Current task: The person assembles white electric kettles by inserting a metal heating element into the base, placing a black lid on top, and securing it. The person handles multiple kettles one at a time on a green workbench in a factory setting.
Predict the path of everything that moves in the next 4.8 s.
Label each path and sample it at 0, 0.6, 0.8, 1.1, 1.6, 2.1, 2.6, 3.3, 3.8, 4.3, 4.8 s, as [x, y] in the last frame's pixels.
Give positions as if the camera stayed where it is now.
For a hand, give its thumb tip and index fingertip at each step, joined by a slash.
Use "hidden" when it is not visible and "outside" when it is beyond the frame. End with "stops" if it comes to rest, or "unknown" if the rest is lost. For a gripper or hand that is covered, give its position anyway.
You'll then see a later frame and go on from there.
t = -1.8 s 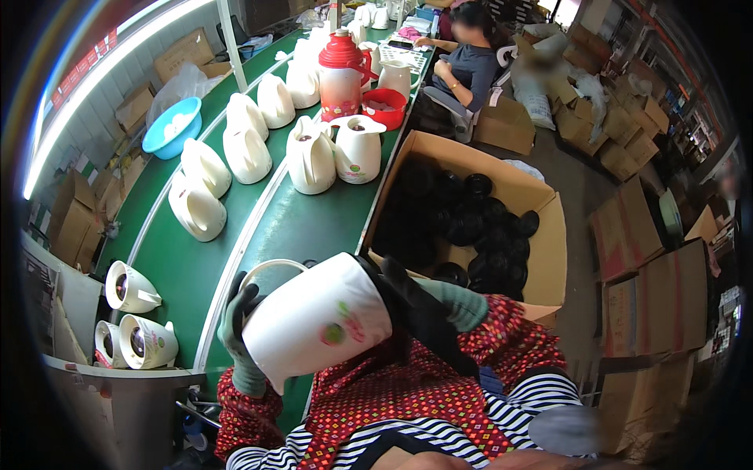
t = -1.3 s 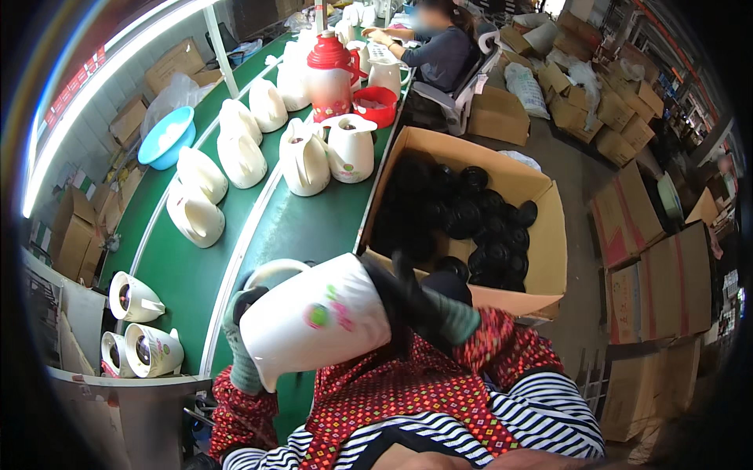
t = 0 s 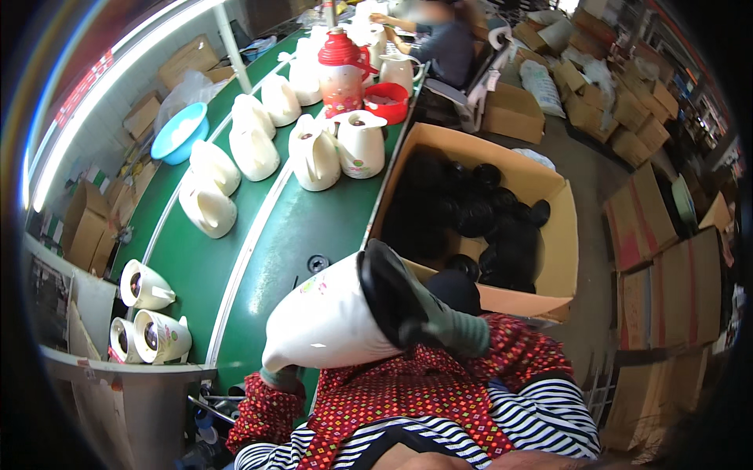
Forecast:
white kettle with flower logo: [329, 317] [338, 309] [352, 311] [368, 311] [385, 319] [369, 302] [350, 311] [305, 305] [207, 281] [177, 223] [184, 202]
round black kettle base: [386, 296] [412, 296] hidden hidden hidden hidden [414, 306] [361, 283] hidden hidden hidden
left hand: [290, 301]/[315, 279] [312, 309]/[309, 290] [315, 294]/[308, 275] [344, 341]/[338, 276] [379, 355]/[381, 323] [375, 336]/[329, 263] [291, 299]/[326, 287] [251, 304]/[277, 284] [197, 285]/[160, 272] [170, 207]/[146, 201] [373, 229]/[383, 192]
right hand: [398, 341]/[371, 259] [405, 318]/[395, 273] [385, 331]/[374, 275] [400, 348]/[367, 304] [411, 343]/[382, 318] [427, 329]/[426, 256] [419, 359]/[411, 277] [360, 311]/[343, 252] [319, 277]/[316, 244] [430, 266]/[427, 256] [479, 235]/[474, 246]

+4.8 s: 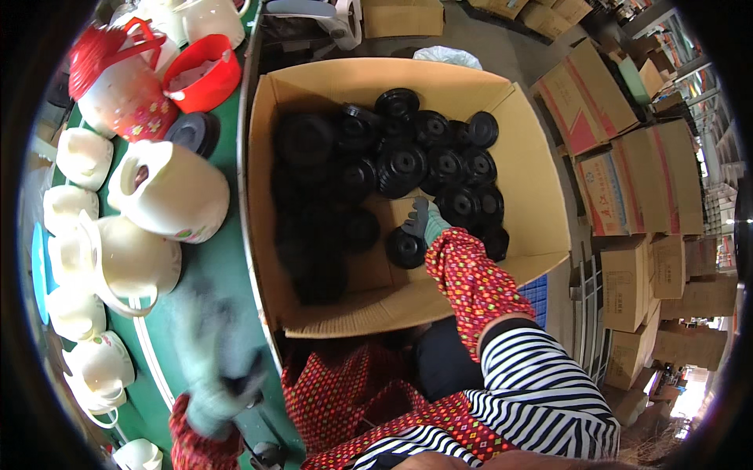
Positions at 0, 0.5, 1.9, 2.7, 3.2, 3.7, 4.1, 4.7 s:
white kettle with flower logo: [139, 456] [139, 456] [139, 456] [130, 443] outside outside outside outside
round black kettle base: [401, 163] [401, 168] [188, 341] [176, 376] [176, 376] [176, 376] [187, 328] outside
stack of black kettle bases: [400, 172] [401, 175] [202, 335] [198, 355] stops
left hand: [267, 352]/[239, 296] [406, 200]/[405, 161] [191, 390]/[165, 375] [140, 439]/[131, 433] outside outside/[283, 452] outside/[249, 457] outside/[286, 458]
right hand: [412, 194]/[409, 205] [409, 182]/[403, 188] [230, 362]/[185, 338] [203, 464]/[158, 428] outside/[233, 446] outside [205, 359]/[164, 317] outside

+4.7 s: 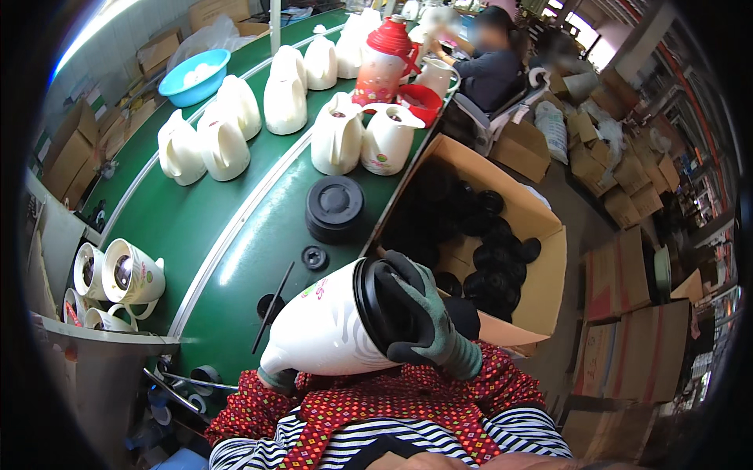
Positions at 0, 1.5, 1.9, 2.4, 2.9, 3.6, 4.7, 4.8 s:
white kettle with flower logo: [324, 325] [374, 329] [374, 332] [368, 339] [349, 375] [358, 344] [367, 338] [366, 337]
round black kettle base: [386, 309] [422, 307] [433, 311] [443, 327] [417, 380] hidden hidden hidden
left hand: [331, 319]/[339, 295] [348, 329]/[350, 314] [335, 317]/[332, 298] [322, 318]/[321, 293] [340, 336]/[372, 305] [339, 327]/[329, 280] [348, 380]/[362, 321] [340, 379]/[352, 320]
right hand: [383, 355]/[383, 270] [392, 313]/[396, 265] [412, 326]/[407, 272] [425, 339]/[421, 283] [420, 423]/[384, 388] [383, 378]/[372, 325] [384, 373]/[370, 330] [390, 371]/[369, 321]

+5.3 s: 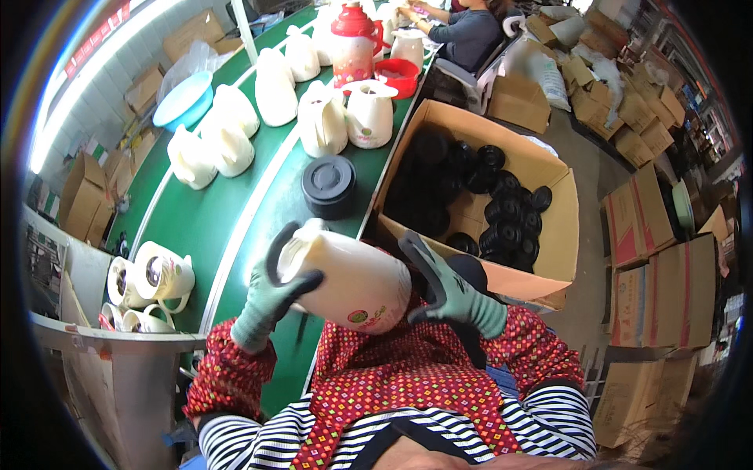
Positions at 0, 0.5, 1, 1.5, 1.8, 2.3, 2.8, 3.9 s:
white kettle with flower logo: [347, 280] [318, 339] [316, 338] [347, 256] [294, 250] [213, 190] [209, 183] [209, 183]
white kettle with flower logo: [164, 273] [164, 273] [164, 273] [164, 273] [164, 273] [161, 270] [159, 268] [339, 278]
round black kettle base: hidden [350, 352] [340, 346] [412, 247] hidden hidden hidden hidden
left hand: [320, 274]/[299, 228] [333, 306]/[356, 284] [294, 317]/[314, 268] [274, 250]/[295, 233] [236, 242]/[236, 233] [209, 157]/[176, 171] [184, 292]/[161, 282] [306, 278]/[318, 260]
right hand: [407, 323]/[403, 242] [426, 404]/[352, 408] [384, 392]/[314, 385] [402, 263]/[404, 211] [357, 254]/[359, 217] [363, 262]/[358, 245] [344, 268]/[334, 256] [400, 253]/[379, 242]

